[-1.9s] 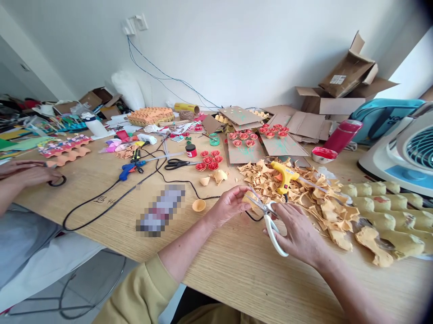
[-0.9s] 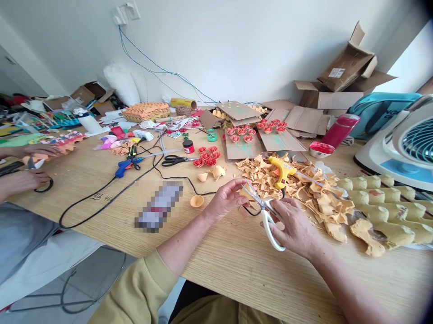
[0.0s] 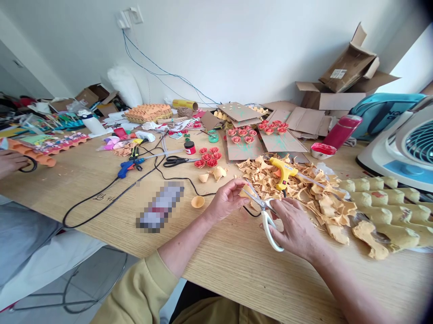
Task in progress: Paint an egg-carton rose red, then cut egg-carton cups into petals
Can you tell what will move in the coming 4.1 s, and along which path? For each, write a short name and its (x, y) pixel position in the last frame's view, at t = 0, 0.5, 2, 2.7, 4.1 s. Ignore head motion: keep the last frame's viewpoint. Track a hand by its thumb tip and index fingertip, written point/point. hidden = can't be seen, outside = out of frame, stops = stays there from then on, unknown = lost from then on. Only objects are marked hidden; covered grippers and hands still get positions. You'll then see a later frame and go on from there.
white-handled scissors: (265, 213) (265, 215) (264, 214) (264, 213) (270, 206)
orange egg-carton cup: (244, 192) (244, 192) (245, 190) (245, 189) (241, 182)
left hand: (251, 202)/(249, 187) (251, 202)/(249, 188) (250, 199)/(248, 185) (249, 198)/(246, 182) (239, 185)/(237, 175)

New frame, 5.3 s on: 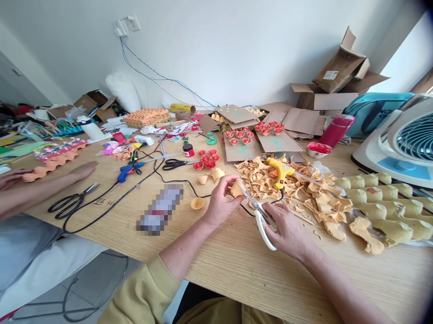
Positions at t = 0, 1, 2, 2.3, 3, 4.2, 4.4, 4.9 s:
left hand: (247, 196)/(240, 180) (245, 194)/(245, 181) (242, 193)/(243, 176) (239, 188)/(244, 179) (244, 193)/(249, 182) (240, 189)/(247, 181) (245, 193)/(249, 182) (243, 193)/(249, 180)

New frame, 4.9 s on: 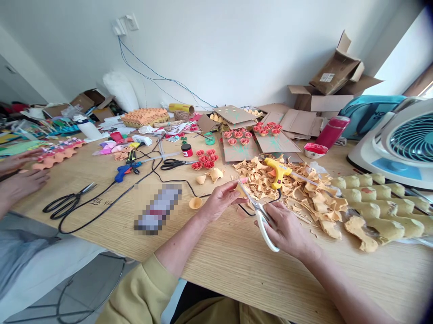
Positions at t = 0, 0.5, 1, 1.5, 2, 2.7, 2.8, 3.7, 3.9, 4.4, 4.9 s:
white-handled scissors: (260, 213) (267, 206) (267, 207) (269, 203) (259, 211) (258, 209) (258, 210) (257, 213) (257, 213) (257, 211) (265, 206)
orange egg-carton cup: (241, 187) (237, 184) (239, 186) (233, 182) (233, 180) (233, 182) (232, 183) (234, 189) (233, 189) (240, 190) (239, 186)
left hand: (241, 192)/(247, 180) (235, 186)/(239, 175) (233, 186)/(241, 177) (241, 193)/(243, 180) (232, 183)/(235, 170) (233, 183)/(231, 175) (235, 186)/(232, 176) (248, 198)/(235, 182) (248, 198)/(235, 181) (241, 191)/(243, 185) (239, 189)/(239, 179)
right hand: (257, 219)/(269, 227) (262, 210)/(268, 219) (262, 211)/(268, 219) (263, 208)/(270, 216) (258, 217)/(269, 225) (257, 216)/(264, 222) (256, 217)/(264, 222) (254, 216)/(262, 220) (254, 217)/(263, 222) (255, 217)/(265, 224) (259, 211)/(267, 220)

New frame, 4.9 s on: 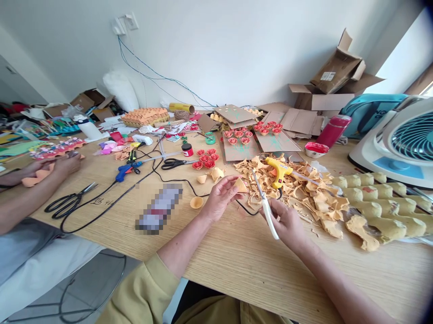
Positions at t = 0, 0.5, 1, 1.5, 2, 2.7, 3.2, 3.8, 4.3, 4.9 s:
white-handled scissors: (266, 205) (267, 205) (267, 206) (274, 204) (270, 205) (260, 212) stops
left hand: (240, 188)/(240, 178) (236, 185)/(242, 177) (233, 183)/(241, 176) (235, 186)/(243, 180) (243, 192)/(242, 178) (244, 194)/(238, 178) stops
right hand: (260, 210)/(268, 220) (261, 210)/(265, 219) (259, 210)/(268, 222) (276, 200)/(264, 214) (268, 208)/(264, 220) (255, 218)/(255, 222) (256, 218)/(256, 221) (255, 216)/(261, 225) (256, 216)/(259, 223) (254, 214)/(264, 225)

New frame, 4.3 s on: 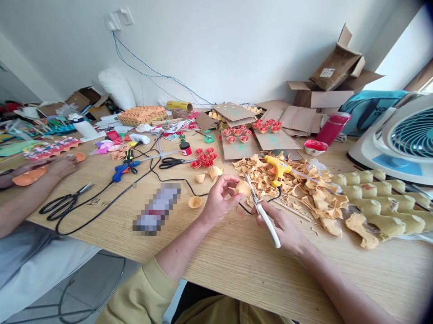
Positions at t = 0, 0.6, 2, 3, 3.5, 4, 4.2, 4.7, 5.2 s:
white-handled scissors: (261, 210) (260, 210) (265, 207) (264, 206) (265, 205) (266, 205) (270, 203) (272, 199) (269, 204)
orange egg-carton cup: (242, 188) (241, 187) (236, 189) (234, 182) (237, 185) (234, 183) (233, 184) (219, 177) (185, 193)
left hand: (246, 195)/(237, 183) (244, 194)/(235, 183) (232, 187)/(242, 180) (237, 188)/(237, 174) (243, 195)/(236, 178) (237, 189)/(236, 177) (242, 191)/(236, 179) (225, 187)/(220, 172) (185, 200)/(188, 188)
right hand: (255, 215)/(259, 222) (253, 214)/(263, 224) (259, 212)/(262, 219) (259, 212)/(262, 219) (260, 212)/(262, 219) (261, 210)/(263, 217) (264, 209)/(268, 217) (266, 208)/(267, 213) (262, 211)/(265, 216)

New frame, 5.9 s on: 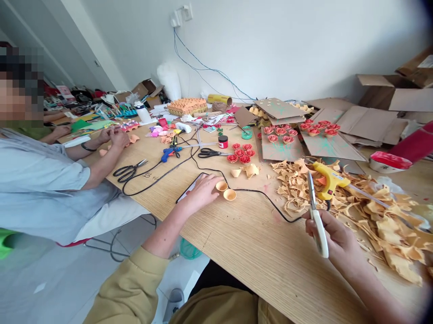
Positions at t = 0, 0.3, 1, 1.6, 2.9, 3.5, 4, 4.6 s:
white-handled scissors: (316, 214) (311, 216) (309, 217) (309, 218) (304, 224) (296, 220) stops
orange egg-carton cup: (221, 186) (222, 187) (220, 188) (220, 188) (269, 192) (270, 197) (273, 202) (275, 204)
left hand: (216, 193)/(226, 183) (219, 192)/(229, 184) (221, 193)/(228, 183) (221, 195)/(227, 181) (281, 202)/(276, 192) (281, 207)/(273, 192) (282, 212)/(277, 197) (284, 215)/(281, 199)
right hand: (306, 223)/(304, 224) (303, 226)/(304, 226) (302, 227)/(302, 227) (302, 227)/(301, 227) (309, 223)/(292, 237) (295, 227)/(305, 236) (294, 230)/(296, 230) (295, 232)/(301, 235)

